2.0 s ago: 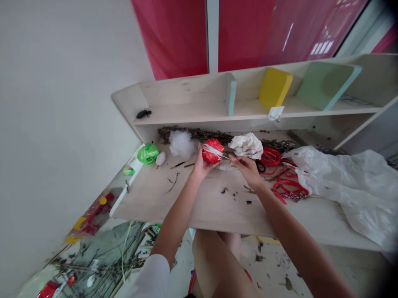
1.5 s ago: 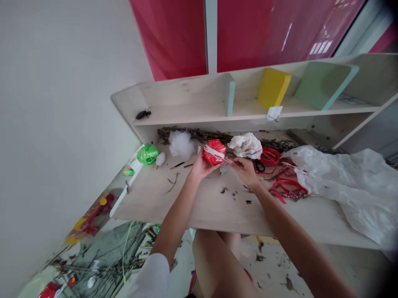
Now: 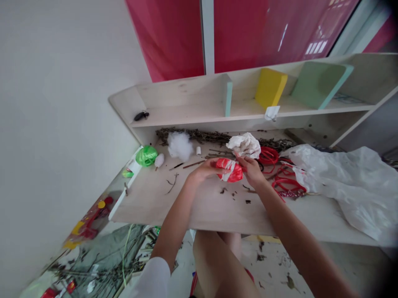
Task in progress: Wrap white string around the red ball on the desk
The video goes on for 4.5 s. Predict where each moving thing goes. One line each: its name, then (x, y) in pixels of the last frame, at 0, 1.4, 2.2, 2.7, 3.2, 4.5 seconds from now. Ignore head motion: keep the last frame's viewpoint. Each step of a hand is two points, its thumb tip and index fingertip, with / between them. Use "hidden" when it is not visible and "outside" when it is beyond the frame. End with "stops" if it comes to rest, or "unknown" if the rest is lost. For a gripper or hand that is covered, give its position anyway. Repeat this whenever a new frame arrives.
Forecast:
red ball of plastic twine: (229, 170) (215, 152) (224, 156) (222, 156) (216, 153) (212, 157)
white string: (229, 169) (219, 149) (225, 155) (224, 157) (216, 154) (212, 165)
left hand: (229, 172)/(231, 163) (222, 156)/(212, 144) (221, 153)/(223, 151) (222, 152)/(220, 153) (206, 146)/(212, 145) (199, 146)/(211, 148)
right hand: (236, 156)/(239, 163) (227, 161)/(226, 168) (227, 162)/(226, 171) (225, 163)/(224, 172) stops

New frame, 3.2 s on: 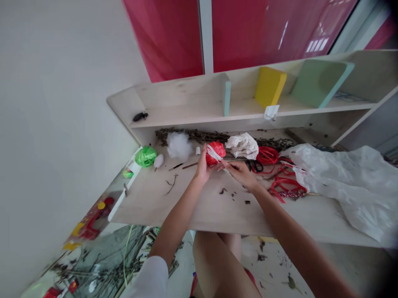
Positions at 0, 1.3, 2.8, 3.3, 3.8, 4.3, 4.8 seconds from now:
red ball of plastic twine: (215, 153) (212, 158) (214, 155) (209, 157) (214, 161) (216, 166) (215, 172)
white string: (215, 155) (211, 165) (214, 162) (212, 168) (215, 172) (213, 177) (207, 174)
left hand: (205, 146)/(211, 145) (198, 147)/(210, 149) (200, 148)/(211, 144) (203, 146)/(213, 150) (210, 150)/(215, 154) (213, 152)/(215, 159) (215, 157)/(221, 166)
right hand: (223, 162)/(222, 172) (222, 163)/(224, 172) (224, 163)/(228, 171) (231, 155)/(233, 165) (233, 153)/(235, 163) (230, 154)/(232, 164) (226, 155)/(227, 164)

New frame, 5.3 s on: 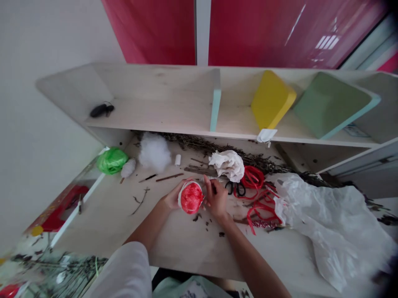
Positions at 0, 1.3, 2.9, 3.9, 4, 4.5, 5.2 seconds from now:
red ball of plastic twine: (191, 197) (203, 190) (195, 185) (193, 178) (193, 177) (192, 179) (190, 179)
white string: (181, 197) (196, 191) (199, 186) (191, 185) (189, 185) (187, 188) (190, 185)
left hand: (195, 178)/(200, 192) (201, 175)/(212, 182) (203, 186)/(199, 178) unknown
right hand: (206, 181)/(205, 189) (213, 192)/(212, 192) (204, 195)/(208, 196) (192, 201)/(197, 205) (192, 201)/(196, 205) (192, 200)/(195, 197) (199, 197)/(199, 193)

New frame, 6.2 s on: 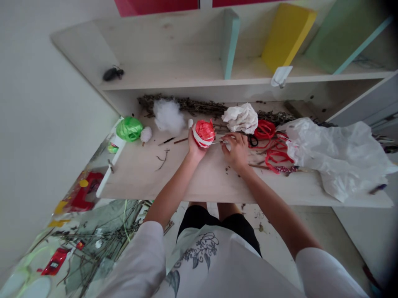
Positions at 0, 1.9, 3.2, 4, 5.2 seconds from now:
red ball of plastic twine: (204, 133) hidden (206, 130) (207, 133) (218, 139)
white string: (204, 142) (210, 134) (207, 133) (205, 139) (225, 135)
right hand: (223, 143)/(221, 140) (214, 147)/(214, 145) (215, 146)/(215, 148) (218, 143)/(221, 147) (242, 127)/(243, 138)

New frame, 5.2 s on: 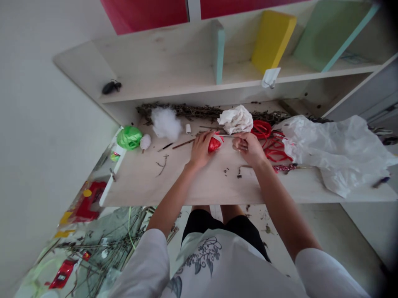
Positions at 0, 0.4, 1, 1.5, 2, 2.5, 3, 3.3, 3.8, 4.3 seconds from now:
red ball of plastic twine: (215, 142) (208, 135) (208, 134) (207, 134) (197, 131) (201, 132) (210, 139) (217, 147) (223, 145) (227, 150)
white string: (221, 137) (214, 132) (213, 133) (208, 134) (199, 134) (201, 137) (207, 143) (217, 148) (225, 145) (234, 151)
left hand: (218, 149)/(216, 132) (218, 140)/(208, 126) (211, 132)/(206, 125) (195, 126)/(209, 129) (186, 125)/(197, 122) (190, 124)/(202, 125) (203, 128)/(209, 126) (220, 151)/(219, 137) (230, 159)/(222, 137) (231, 162)/(229, 144)
right hand: (237, 129)/(238, 139) (228, 139)/(231, 144) (220, 142)/(223, 151) (213, 146)/(213, 155) (213, 145)/(213, 154) (214, 146)/(214, 154) (220, 143)/(221, 143) (224, 138)/(226, 139) (231, 134)/(231, 137) (232, 135)/(233, 137)

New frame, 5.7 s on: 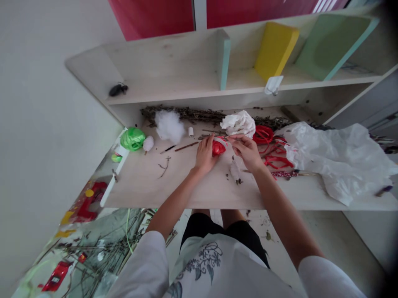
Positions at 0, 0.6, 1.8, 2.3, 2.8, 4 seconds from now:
red ball of plastic twine: (218, 147) (216, 141) (208, 137) (206, 138) (200, 136) (218, 147)
white string: (222, 141) (221, 137) (208, 139) (205, 142) (201, 145) (222, 139)
small white spindle of string: (235, 170) (235, 170) (214, 166) (215, 163) (225, 168) hidden
left hand: (220, 152)/(216, 135) (225, 144)/(215, 136) (194, 133)/(210, 135) (192, 134)/(212, 138) (191, 136)/(206, 135) (225, 156)/(223, 133)
right hand: (229, 140)/(231, 138) (226, 140)/(229, 139) (215, 150)/(222, 158) (219, 147)/(226, 157) (225, 151)/(230, 158) (229, 138)/(230, 144)

